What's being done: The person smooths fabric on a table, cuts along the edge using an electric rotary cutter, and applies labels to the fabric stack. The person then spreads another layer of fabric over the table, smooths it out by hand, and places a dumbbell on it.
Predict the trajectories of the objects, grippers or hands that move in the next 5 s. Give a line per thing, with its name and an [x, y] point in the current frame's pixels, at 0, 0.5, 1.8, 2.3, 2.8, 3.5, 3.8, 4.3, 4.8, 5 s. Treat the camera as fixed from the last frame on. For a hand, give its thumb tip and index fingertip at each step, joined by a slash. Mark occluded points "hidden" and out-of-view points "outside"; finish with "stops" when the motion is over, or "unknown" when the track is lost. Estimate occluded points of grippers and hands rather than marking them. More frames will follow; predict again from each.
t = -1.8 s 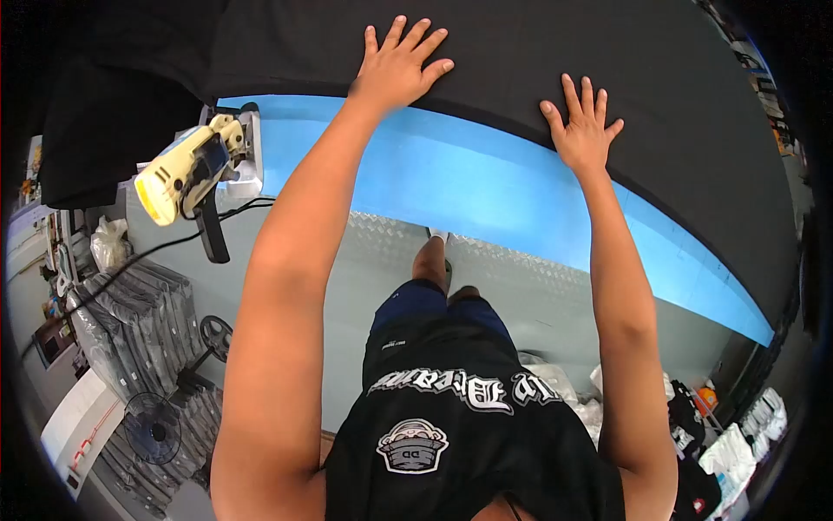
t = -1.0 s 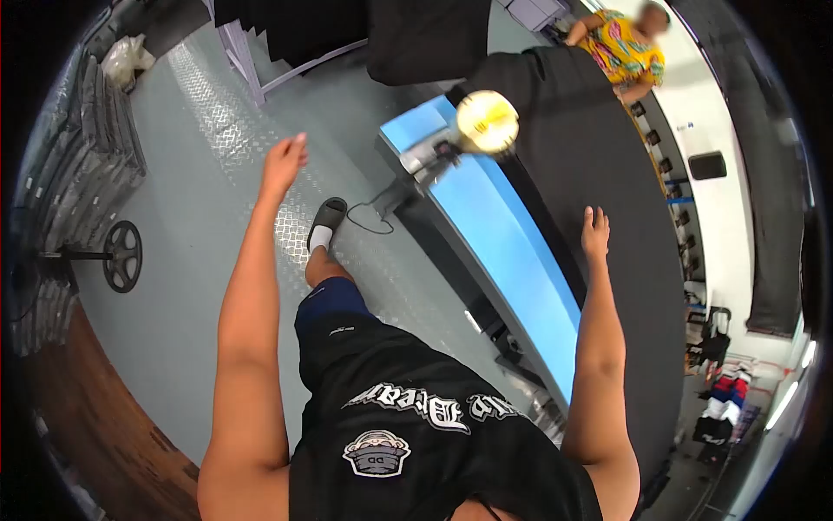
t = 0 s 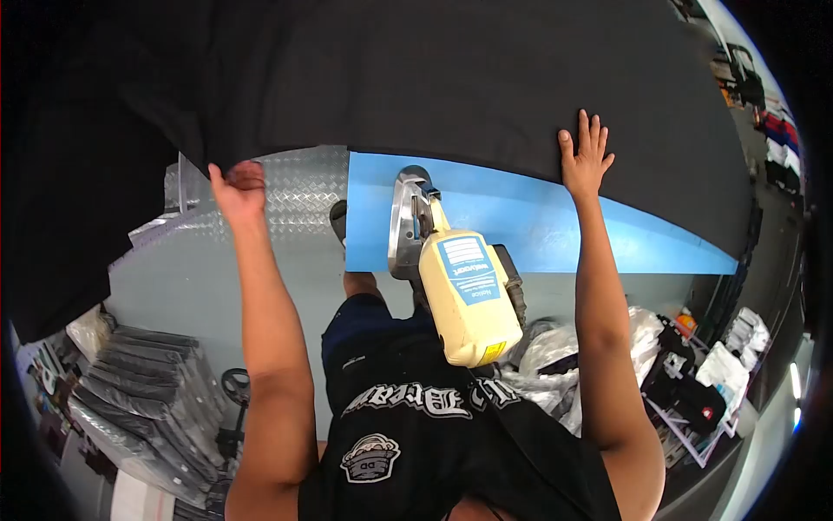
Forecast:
yellow electric rotary cutter: [461, 280] [461, 280] [461, 280] [461, 280] [461, 280] [461, 280] [461, 280] [463, 284] [455, 273] [429, 300]
long loose black fabric: [208, 72] [242, 50] [235, 51] [231, 53] [234, 46] [212, 22] stops
left hand: [206, 170]/[231, 155] [318, 114]/[328, 122] [364, 153]/[365, 138] [355, 146]/[354, 142] [352, 164]/[359, 157] [424, 112]/[411, 66] [394, 132]/[379, 88] [420, 334]/[432, 303] [339, 383]/[367, 358] [289, 418]/[336, 393]

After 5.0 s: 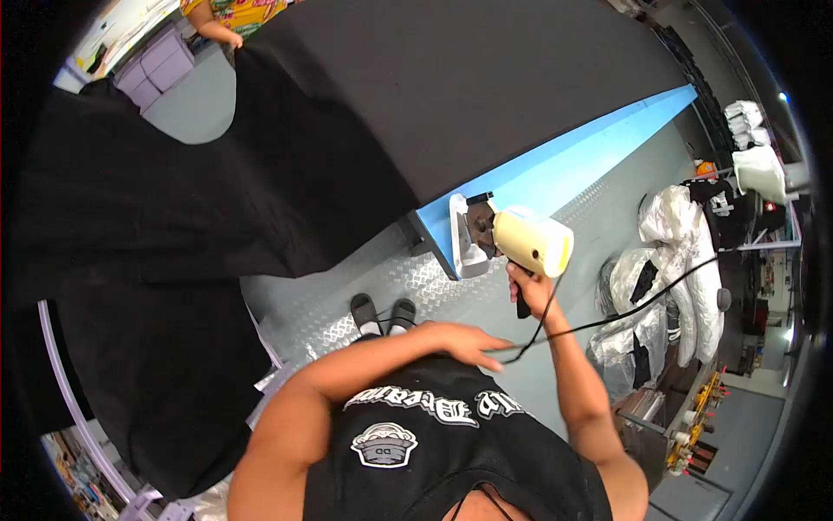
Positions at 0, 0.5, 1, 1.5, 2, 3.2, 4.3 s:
yellow electric rotary cutter: [519, 238] [522, 258] [521, 252] [531, 255] [530, 247] [483, 102] [591, 350]
long loose black fabric: [215, 202] [226, 208] [216, 206] [206, 216] [228, 287] [287, 337] [187, 266]
left hand: [496, 373]/[511, 343] [397, 215]/[387, 203] [381, 230]/[379, 222] [397, 257]/[396, 249] [448, 357]/[447, 355] [481, 400]/[467, 395] [504, 360]/[494, 364]
right hand: [508, 266]/[510, 270] [511, 296]/[512, 293] [520, 292]/[520, 285] [526, 293]/[526, 287] [528, 285]/[522, 281] [451, 146]/[452, 136] [596, 371]/[598, 351]

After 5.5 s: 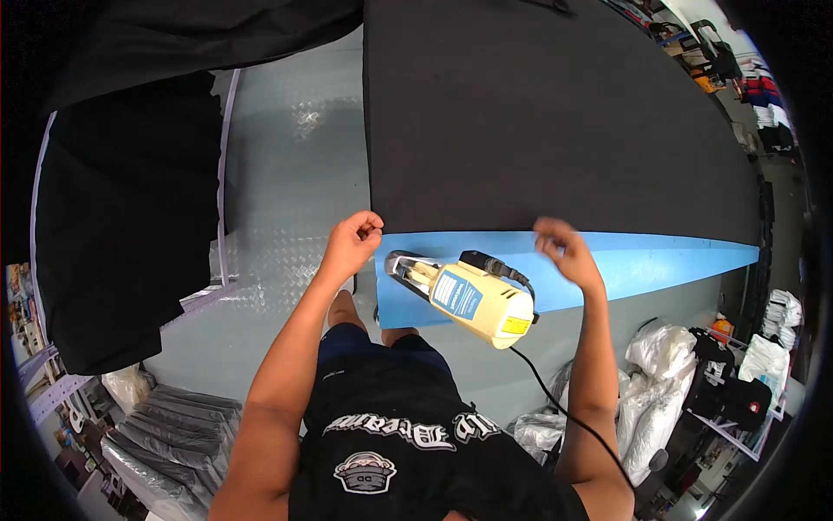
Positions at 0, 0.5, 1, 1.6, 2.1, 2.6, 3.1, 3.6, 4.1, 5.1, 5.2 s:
left hand: [378, 232]/[379, 228] [418, 160]/[411, 156] [422, 53]/[425, 31] [411, 26]/[411, 6] [428, 21]/[445, 7] [410, 2]/outside [410, 1]/outside outside [402, 8]/outside unknown
right hand: [537, 248]/[535, 224] [489, 203]/[508, 172] [575, 364]/[568, 364] [338, 268]/[344, 272] [421, 144]/[458, 157] [425, 143]/[457, 167] [427, 143]/[459, 168] unknown

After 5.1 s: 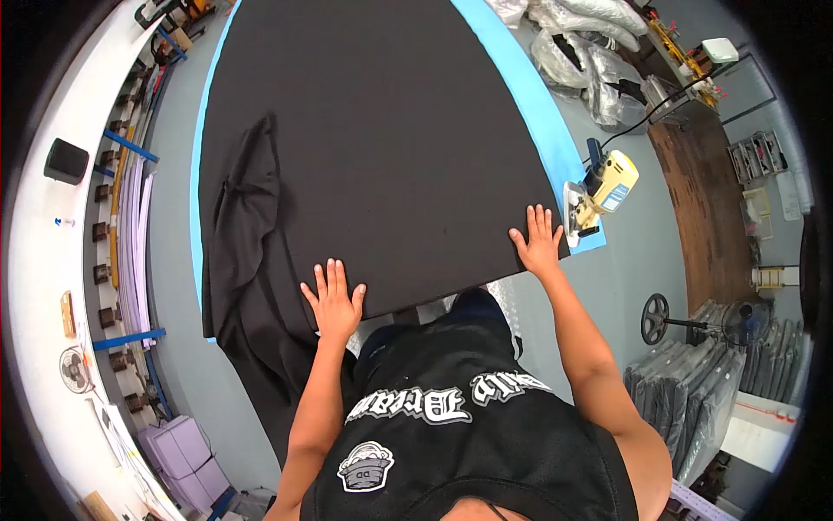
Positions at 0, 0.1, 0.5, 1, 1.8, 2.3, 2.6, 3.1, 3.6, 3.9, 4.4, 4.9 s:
right hand: [512, 232]/[533, 207] [512, 232]/[533, 207] [516, 236]/[534, 212] [519, 237]/[537, 213] [524, 245]/[537, 215] [528, 252]/[536, 218] [529, 251]/[543, 216] [527, 245]/[540, 216] [524, 238]/[540, 208] unknown

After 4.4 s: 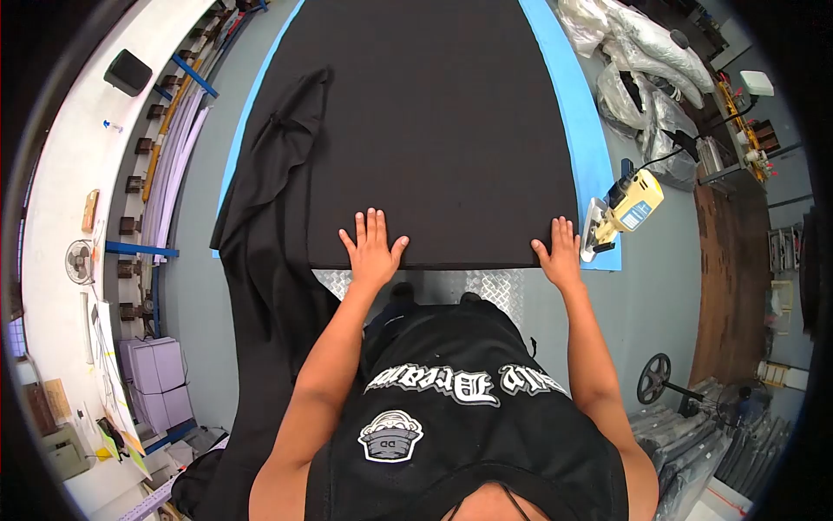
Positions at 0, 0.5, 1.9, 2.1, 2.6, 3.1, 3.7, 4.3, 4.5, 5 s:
left hand: [406, 239]/[379, 212] [406, 239]/[377, 212] [413, 238]/[394, 204] [411, 241]/[393, 205] [419, 245]/[404, 207] [426, 252]/[411, 216] [430, 261]/[411, 226] [432, 263]/[409, 227] stops
right hand: [537, 242]/[560, 218] [536, 242]/[557, 219] [531, 240]/[555, 219] [530, 239]/[557, 218] [521, 242]/[544, 218] [532, 239]/[552, 212] [534, 249]/[543, 213] unknown

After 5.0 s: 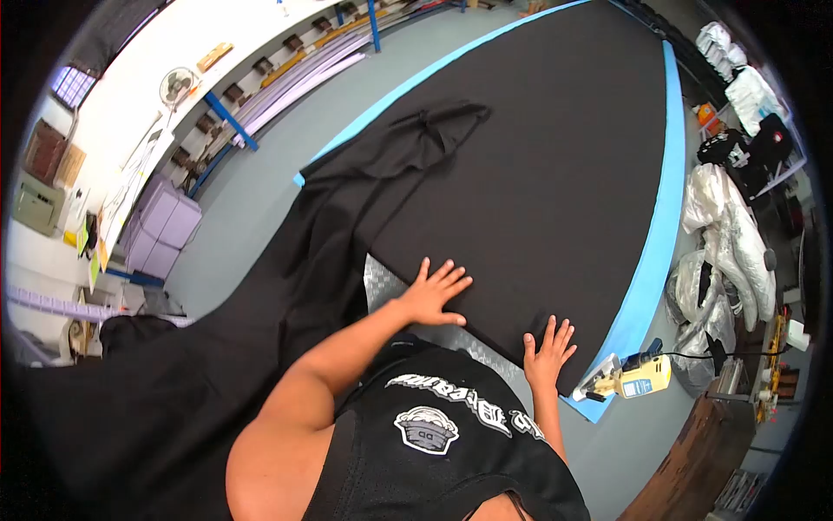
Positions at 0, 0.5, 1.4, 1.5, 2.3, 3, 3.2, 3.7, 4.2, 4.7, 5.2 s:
left hand: [462, 323]/[468, 278] [364, 195]/[356, 165] [408, 247]/[417, 222] [409, 247]/[417, 223] [410, 249]/[419, 225] [556, 494]/[572, 489] unknown
right hand: [528, 335]/[555, 317] [470, 279]/[499, 266] [463, 282]/[499, 277] [470, 282]/[503, 279] [489, 290]/[516, 289] [522, 384]/[541, 377] [536, 406]/[552, 397] [549, 429]/[564, 420] [545, 416]/[561, 403] [482, 318]/[501, 304] [408, 246]/[423, 230]

